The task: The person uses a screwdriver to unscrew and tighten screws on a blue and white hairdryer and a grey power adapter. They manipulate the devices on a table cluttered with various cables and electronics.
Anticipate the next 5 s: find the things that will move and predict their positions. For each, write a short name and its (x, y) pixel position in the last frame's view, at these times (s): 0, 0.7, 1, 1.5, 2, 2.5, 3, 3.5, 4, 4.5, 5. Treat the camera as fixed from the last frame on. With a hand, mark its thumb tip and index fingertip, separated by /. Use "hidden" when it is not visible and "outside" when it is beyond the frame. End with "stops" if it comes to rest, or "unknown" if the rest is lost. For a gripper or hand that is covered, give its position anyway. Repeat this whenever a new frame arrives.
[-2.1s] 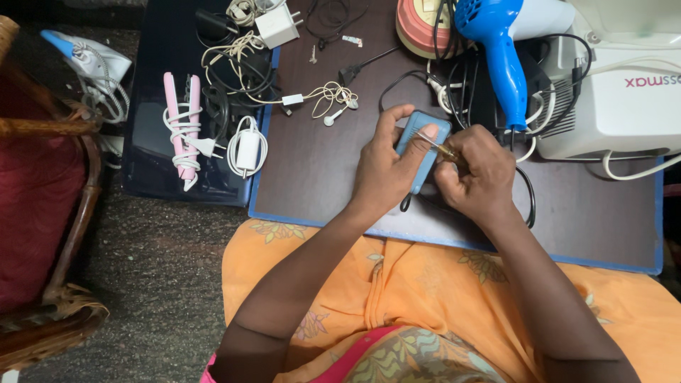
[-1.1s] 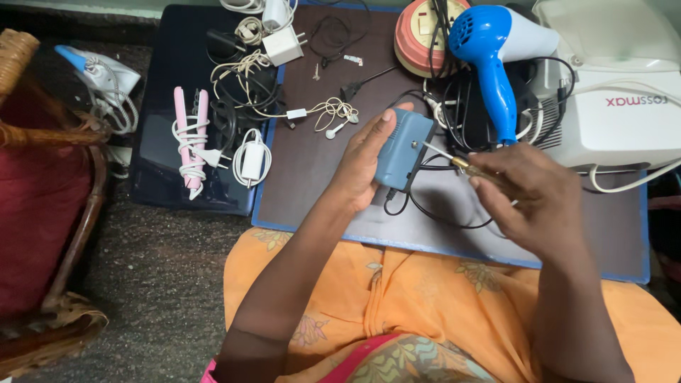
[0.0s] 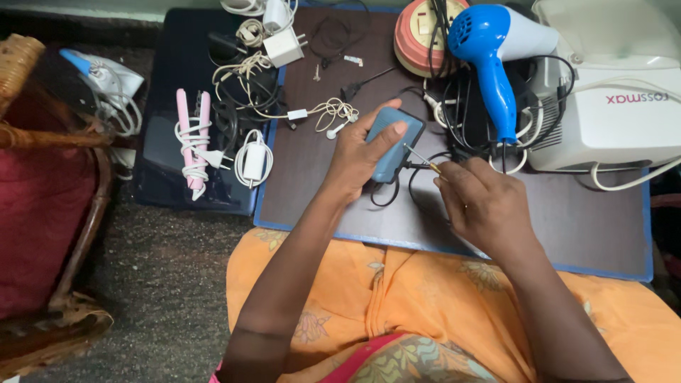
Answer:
blue-grey corded adapter with black base: (392, 143) (382, 137) (380, 139) (384, 138) (387, 132) (390, 125) (391, 123) (392, 121) (394, 123) (396, 123) (392, 127)
screwdriver with amber handle: (445, 173) (433, 174) (436, 169) (436, 170) (440, 168) (436, 166) (436, 166) (435, 169) (436, 164) (438, 165) (449, 151)
left hand: (401, 128)/(400, 106) (394, 123)/(389, 99) (398, 129)/(389, 102) (402, 134)/(391, 102) (396, 145)/(387, 102) (393, 141)/(382, 91) (395, 141)/(381, 89) (397, 138)/(380, 85) (397, 139)/(382, 87) (399, 140)/(385, 89) (397, 131)/(383, 92)
right hand: (439, 179)/(440, 166) (422, 179)/(429, 167) (428, 172)/(429, 164) (429, 170)/(425, 167) (433, 174)/(434, 159) (433, 176)/(431, 158) (435, 171)/(437, 160) (441, 163)/(430, 161) (433, 170)/(437, 155) (436, 167)/(433, 164) (450, 151)/(441, 155)

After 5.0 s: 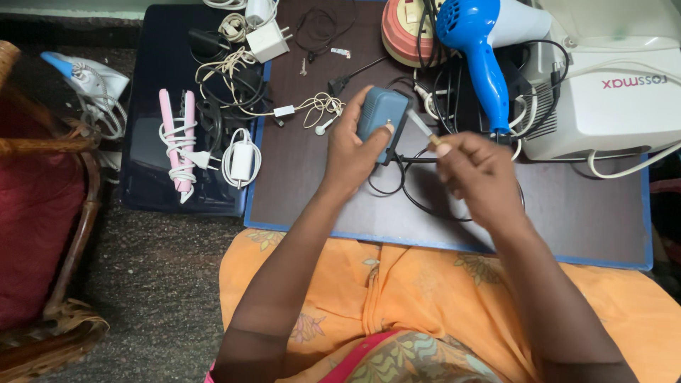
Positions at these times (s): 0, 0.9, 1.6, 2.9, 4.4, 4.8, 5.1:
blue-grey corded adapter with black base: (383, 123) (424, 130) (424, 130) (425, 128) (431, 128) (428, 128) (425, 129)
screwdriver with amber handle: (441, 147) (462, 139) (462, 141) (455, 141) (466, 135) (459, 140) (452, 145)
left hand: (388, 127)/(373, 87) (413, 140)/(402, 111) (412, 142)/(405, 134) (407, 137)/(402, 135) (411, 140)/(405, 127) (408, 138)/(404, 131) (407, 136)/(403, 137)
right hand: (442, 146)/(433, 151) (425, 162)/(440, 124) (420, 165)/(447, 123) (416, 161)/(452, 119) (426, 155)/(453, 117) (420, 160)/(456, 120) (416, 161)/(451, 118)

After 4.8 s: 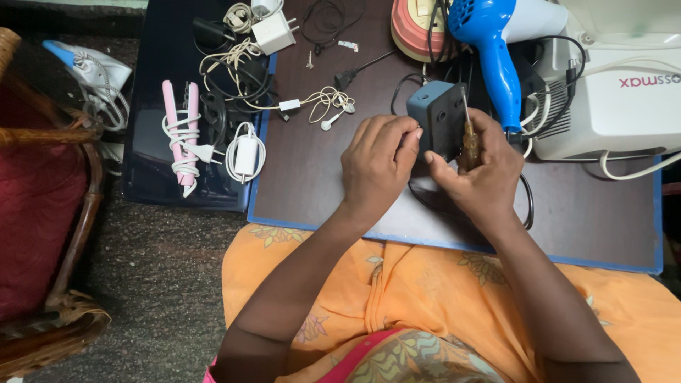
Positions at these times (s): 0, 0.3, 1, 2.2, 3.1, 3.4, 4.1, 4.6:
blue-grey corded adapter with black base: (437, 121) (434, 123) (428, 129) (403, 117) (400, 119) (405, 123) (405, 130) (401, 128)
screwdriver with amber handle: (469, 134) (462, 140) (463, 130) (462, 156) (462, 150) (526, 118) (497, 124) (494, 125)
left hand: (416, 131)/(412, 125) (415, 130)/(410, 131) (433, 143)/(433, 107) (416, 133)/(396, 94) (415, 129)/(403, 100) (416, 129)/(403, 97) (407, 122)/(415, 113) (385, 110)/(423, 117)
right hand: (428, 154)/(467, 113) (424, 156)/(462, 112) (441, 153)/(444, 123) (465, 168)/(465, 148) (474, 163)/(469, 144) (521, 138)/(532, 107) (489, 140)/(497, 116) (488, 144)/(497, 118)

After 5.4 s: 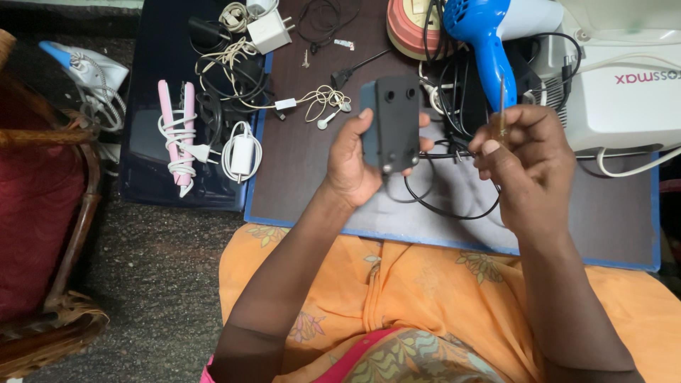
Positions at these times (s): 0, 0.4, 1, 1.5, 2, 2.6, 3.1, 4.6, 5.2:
blue-grey corded adapter with black base: (392, 123) (418, 123) (424, 133) (403, 125) (388, 129) (384, 126) (384, 124) (372, 112) (369, 111)
screwdriver with amber handle: (501, 130) (454, 141) (461, 133) (476, 132) (464, 183) (465, 188) (464, 190) (415, 172) (415, 178)
left hand: (364, 110)/(408, 106) (389, 115)/(399, 97) (417, 137)/(413, 106) (381, 111)/(421, 112) (344, 105)/(409, 124) (339, 104)/(402, 120) (340, 104)/(401, 121) (372, 97)/(381, 95) (342, 88)/(377, 100)
right hand: (492, 145)/(505, 122) (427, 152)/(439, 125) (436, 155)/(436, 124) (452, 153)/(455, 111) (464, 192)/(469, 177) (465, 197)/(472, 180) (464, 196)/(472, 185) (413, 176)/(414, 166) (410, 188)/(414, 172)

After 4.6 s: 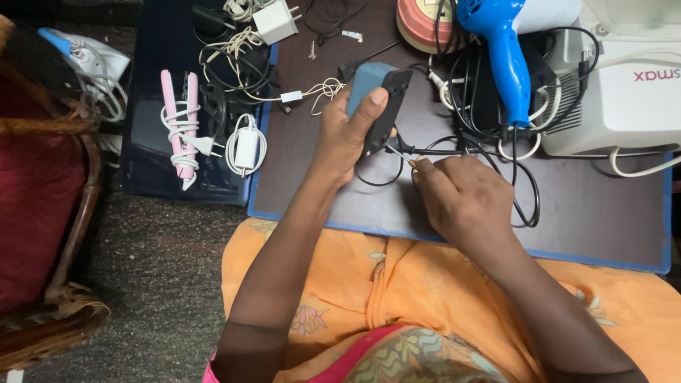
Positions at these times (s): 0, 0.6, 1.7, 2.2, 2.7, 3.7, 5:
screwdriver with amber handle: (420, 169) (421, 175) (418, 180) (418, 180) (419, 181) (419, 179) (415, 182)
left hand: (379, 92)/(386, 90) (348, 82)/(383, 95) (364, 90)/(384, 93) (367, 90)/(386, 94) (365, 90)/(384, 93) (367, 90)/(384, 91) (396, 103)/(383, 84)
right hand: (418, 173)/(420, 163) (416, 185)/(420, 168) (414, 187)/(416, 171) (414, 188)/(418, 170) (415, 188)/(419, 172) (415, 186)/(419, 171) (415, 176)/(407, 185)

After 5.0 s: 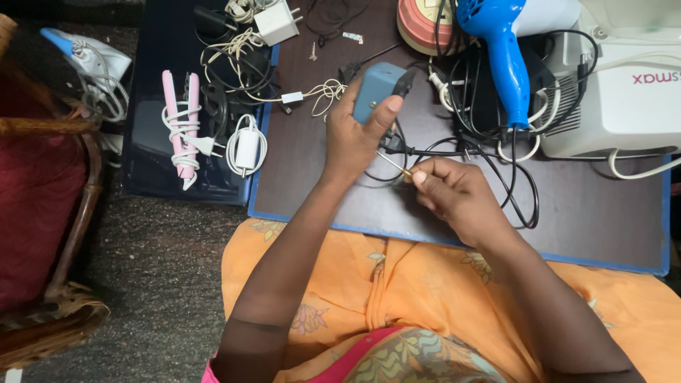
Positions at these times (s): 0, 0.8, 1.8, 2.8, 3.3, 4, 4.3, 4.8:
blue-grey corded adapter with black base: (381, 104) (384, 111) (379, 108) (409, 123) (437, 133) (399, 118) (417, 112) (398, 119)
screwdriver with amber handle: (416, 181) (415, 175) (412, 175) (441, 135) (447, 140) (456, 147) (462, 130) (439, 136)
left hand: (397, 102)/(385, 83) (400, 99)/(390, 107) (375, 87)/(384, 96) (399, 103)/(406, 101) (425, 134)/(418, 95) (397, 107)/(395, 98) (390, 106)/(399, 96) (390, 105)/(378, 80)
right hand: (417, 175)/(408, 184) (417, 184)/(408, 167) (408, 180)/(407, 177) (430, 144)/(437, 131) (441, 146)/(441, 117) (423, 154)/(434, 131) (444, 137)/(437, 125) (433, 140)/(423, 134)

